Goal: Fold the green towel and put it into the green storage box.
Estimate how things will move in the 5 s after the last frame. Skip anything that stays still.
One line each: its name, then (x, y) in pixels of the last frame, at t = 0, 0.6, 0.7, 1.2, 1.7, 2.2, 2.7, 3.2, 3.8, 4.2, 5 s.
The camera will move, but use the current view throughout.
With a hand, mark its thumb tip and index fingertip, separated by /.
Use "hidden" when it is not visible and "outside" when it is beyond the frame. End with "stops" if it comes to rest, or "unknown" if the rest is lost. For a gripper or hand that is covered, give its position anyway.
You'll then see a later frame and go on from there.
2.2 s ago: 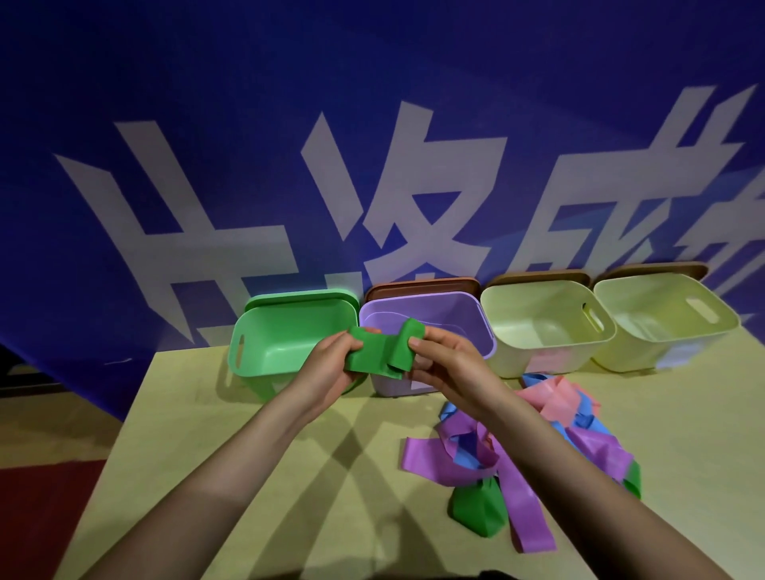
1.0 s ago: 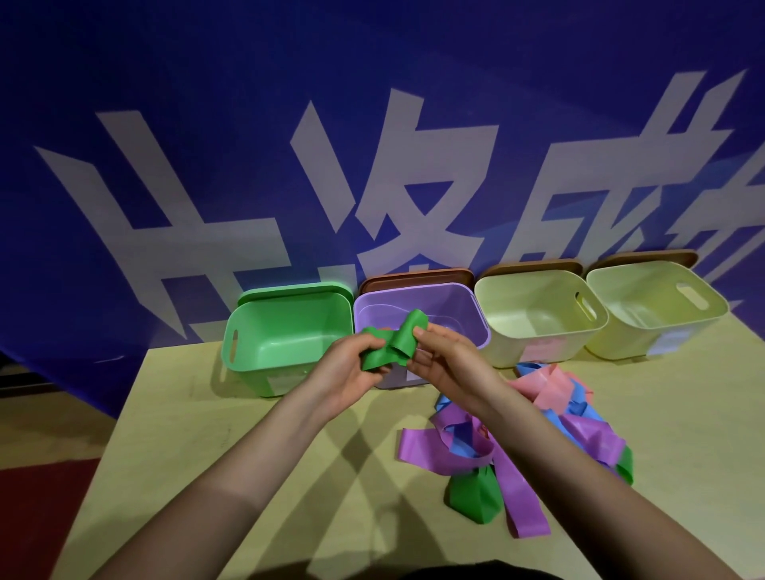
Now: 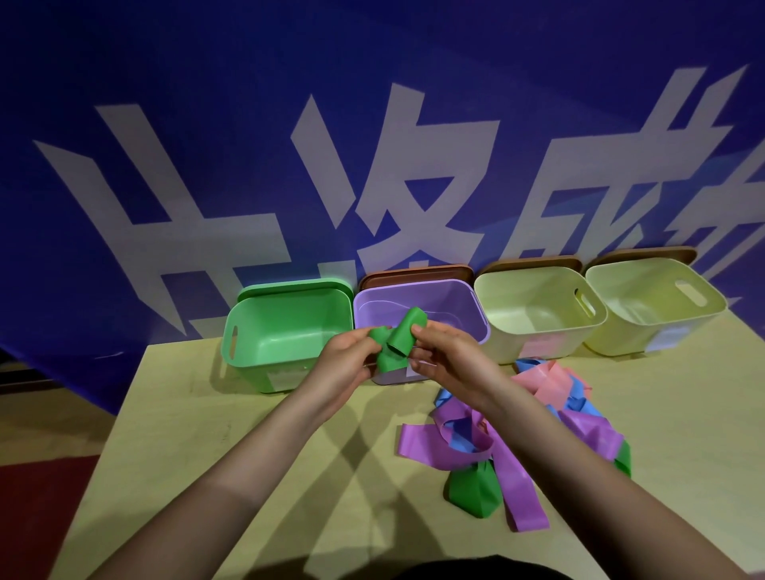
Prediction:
green folded band: (386, 353) (376, 344) (371, 345) (304, 318) (274, 337) (273, 340) (276, 338) (274, 342) stops
green folded band: (406, 331) (404, 328) (400, 328) (346, 314) (292, 336) (283, 338) (283, 333) (283, 341) stops
left hand: (380, 348)/(400, 334) (374, 343)/(384, 325) (370, 343)/(376, 328) (306, 317)/(305, 314) (273, 336)/(269, 338) (267, 345)/(273, 343) (266, 338)/(272, 340) (259, 339)/(263, 339) (270, 348)/(270, 345) (263, 343)/(269, 338) (315, 315)/(326, 312)
right hand: (408, 328)/(406, 333) (405, 325)/(391, 329) (400, 326)/(385, 328) (347, 316)/(353, 321) (292, 337)/(298, 340) (284, 338)/(289, 341) (279, 340)/(281, 338) (285, 342)/(288, 344) (282, 342)/(292, 357) (289, 339)/(297, 345) (350, 306)/(344, 310)

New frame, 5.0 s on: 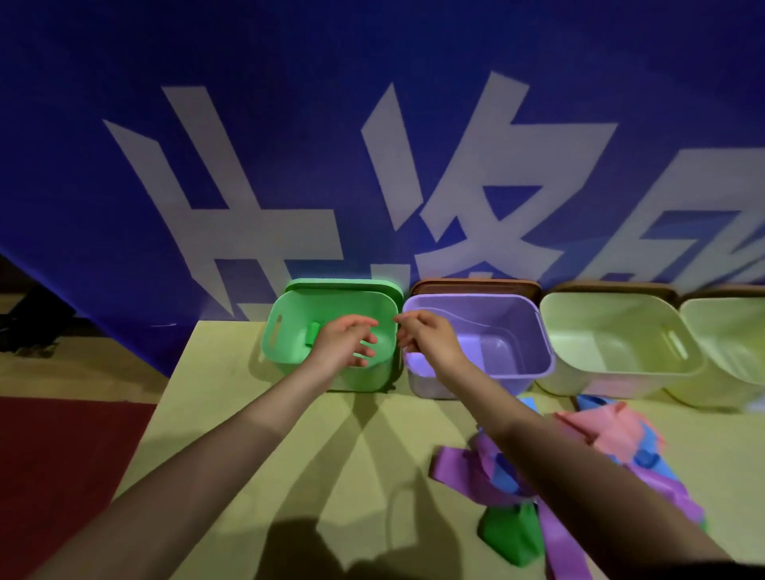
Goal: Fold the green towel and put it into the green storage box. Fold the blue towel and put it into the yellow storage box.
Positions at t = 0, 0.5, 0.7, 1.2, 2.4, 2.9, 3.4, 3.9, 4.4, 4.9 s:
blue band: hidden (651, 511) (651, 511) (651, 511) (653, 499) outside outside (697, 509) outside outside
left hand: (365, 327)/(376, 324) (490, 453)/(501, 457) (524, 485)/(537, 490) (527, 504)/(524, 491) (539, 480)/(539, 480) (684, 405)/(691, 405) (723, 374)/(751, 407) (654, 409)/(667, 421) outside outside
right hand: (403, 320)/(396, 323) (570, 475)/(568, 491) (602, 521)/(600, 535) (578, 526)/(575, 509) (646, 487)/(642, 497) (741, 422)/(752, 440) outside outside outside outside

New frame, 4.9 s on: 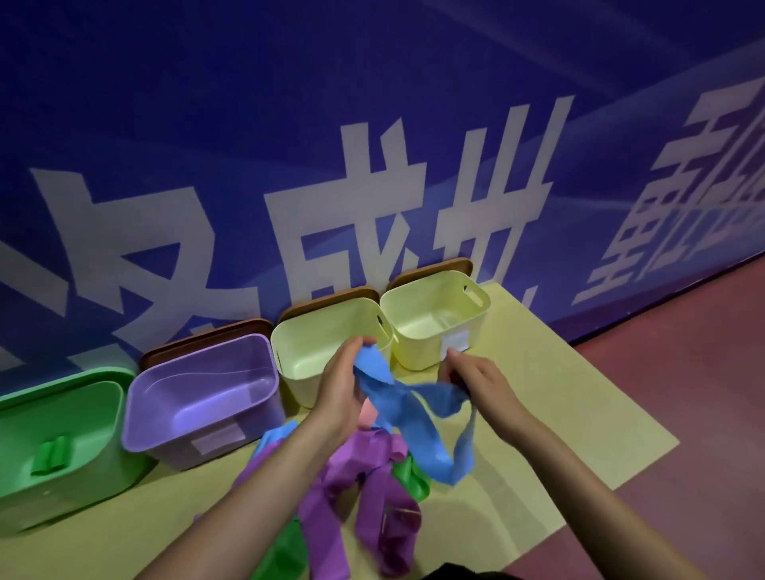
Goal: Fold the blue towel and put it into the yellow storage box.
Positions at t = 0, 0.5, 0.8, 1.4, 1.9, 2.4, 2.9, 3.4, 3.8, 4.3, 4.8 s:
blue band: (416, 413) (424, 329) (420, 371) (381, 312) (399, 333) (371, 339) (353, 350) (402, 353) (414, 349) (419, 373) (425, 357)
left hand: (369, 338)/(379, 343) (410, 302)/(420, 277) (387, 287)/(398, 294) (340, 251)/(365, 244) (374, 280)/(387, 283) (318, 262)/(328, 261) (305, 277)/(317, 278) (388, 295)/(414, 294) (407, 309)/(415, 309) (399, 318)/(425, 321) (417, 310)/(423, 321)
right hand: (446, 349)/(443, 384) (426, 325)/(420, 317) (405, 318)/(412, 316) (392, 380)/(395, 382) (410, 324)/(405, 300) (385, 380)/(389, 387) (402, 418)/(405, 426) (420, 310)/(415, 309) (416, 296)/(418, 299) (433, 310)/(413, 305) (451, 305)/(424, 292)

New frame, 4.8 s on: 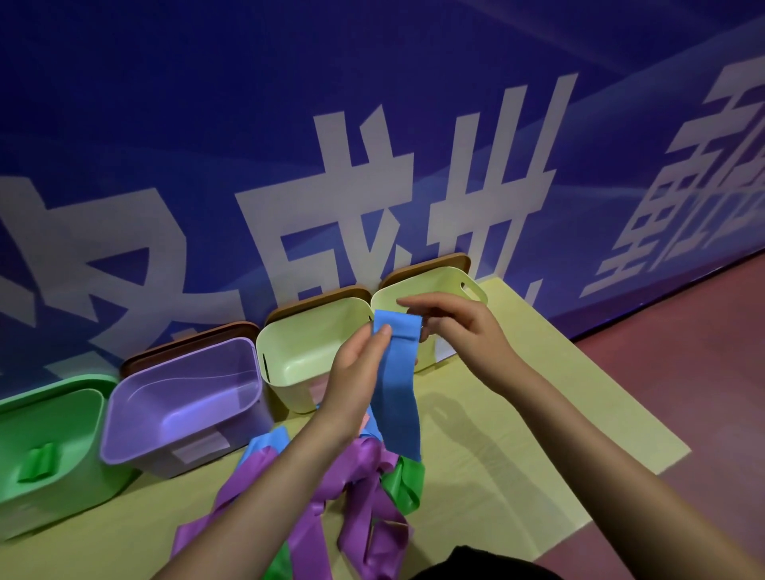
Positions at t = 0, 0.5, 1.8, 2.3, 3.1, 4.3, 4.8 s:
blue band: (397, 377) (395, 382) (422, 397) (412, 396) (413, 415) (398, 409) (397, 389)
left hand: (391, 321)/(402, 332) (382, 316)/(405, 320) (399, 351)/(427, 358) (400, 345)/(418, 353) (405, 361)/(418, 364) (391, 362)/(392, 375) (388, 343)/(400, 352)
right hand: (429, 315)/(399, 302) (395, 318)/(391, 326) (434, 353)/(426, 343) (442, 341)/(422, 330) (426, 359)/(423, 364) (408, 360)/(419, 380) (409, 356)/(411, 358)

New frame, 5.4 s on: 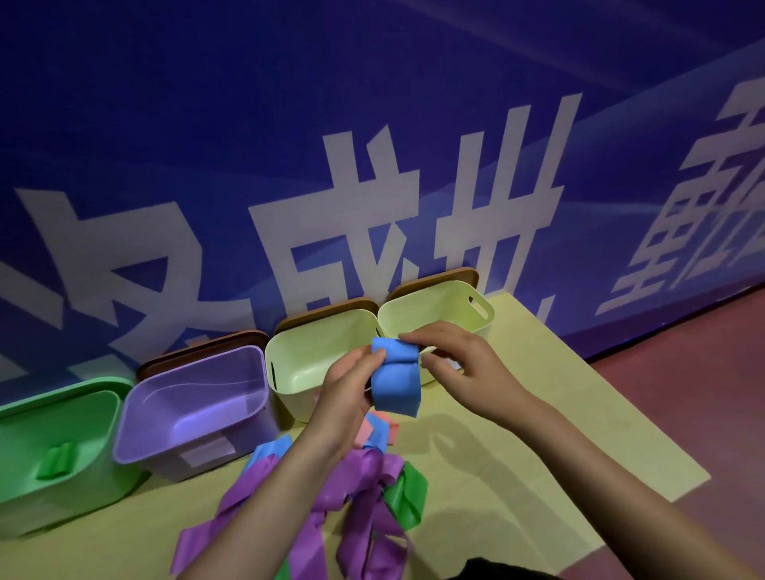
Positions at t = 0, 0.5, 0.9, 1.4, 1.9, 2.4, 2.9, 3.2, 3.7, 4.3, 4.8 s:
blue band: (396, 375) (413, 398) (421, 438) (417, 447) (425, 431) (421, 405) (414, 382) (425, 400) (450, 418) (440, 427) (366, 409)
left hand: (381, 352)/(396, 348) (413, 367)/(406, 386) (425, 378)/(433, 386) (407, 378)/(437, 398) (414, 378)/(432, 378) (415, 369)/(410, 391) (406, 340)/(415, 371) (417, 368)/(438, 379) (449, 388)/(463, 402) (439, 385)/(436, 404) (352, 375)/(372, 389)
right hand: (421, 351)/(400, 334) (421, 377)/(426, 381) (432, 387)/(438, 394) (438, 402)/(430, 387) (450, 398)/(430, 367) (431, 374)/(437, 384) (431, 340)/(427, 333) (446, 367)/(432, 350) (491, 403)/(473, 374) (456, 406)/(456, 415) (375, 387)/(364, 369)

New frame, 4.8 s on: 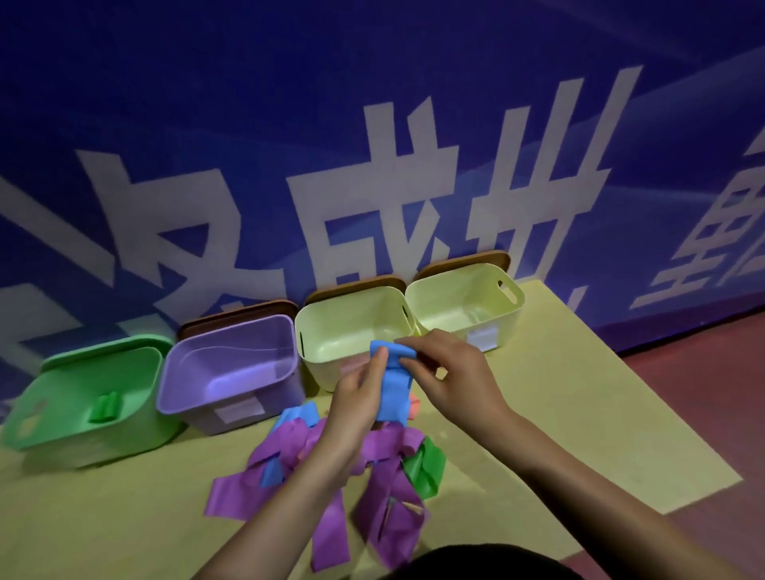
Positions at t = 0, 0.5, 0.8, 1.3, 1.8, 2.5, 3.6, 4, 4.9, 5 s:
blue band: (394, 379) (437, 385) (456, 385) (434, 374) (396, 359) (291, 380) (242, 398) (278, 386) (449, 330) (452, 320)
left hand: (382, 346)/(401, 361) (429, 358)/(441, 370) (454, 369)/(461, 376) (424, 378)/(435, 383) (386, 364)/(392, 357) (273, 378)/(275, 378) (231, 399)/(242, 381) (272, 384)/(272, 365) (443, 329)/(447, 319) (445, 321)/(449, 313)
right hand: (405, 358)/(395, 341) (461, 372)/(437, 357) (499, 386)/(468, 356) (436, 375)/(434, 368) (410, 369)/(409, 331) (294, 380)/(294, 374) (241, 391)/(241, 386) (279, 383)/(284, 374) (452, 322)/(446, 318) (456, 313)/(446, 314)

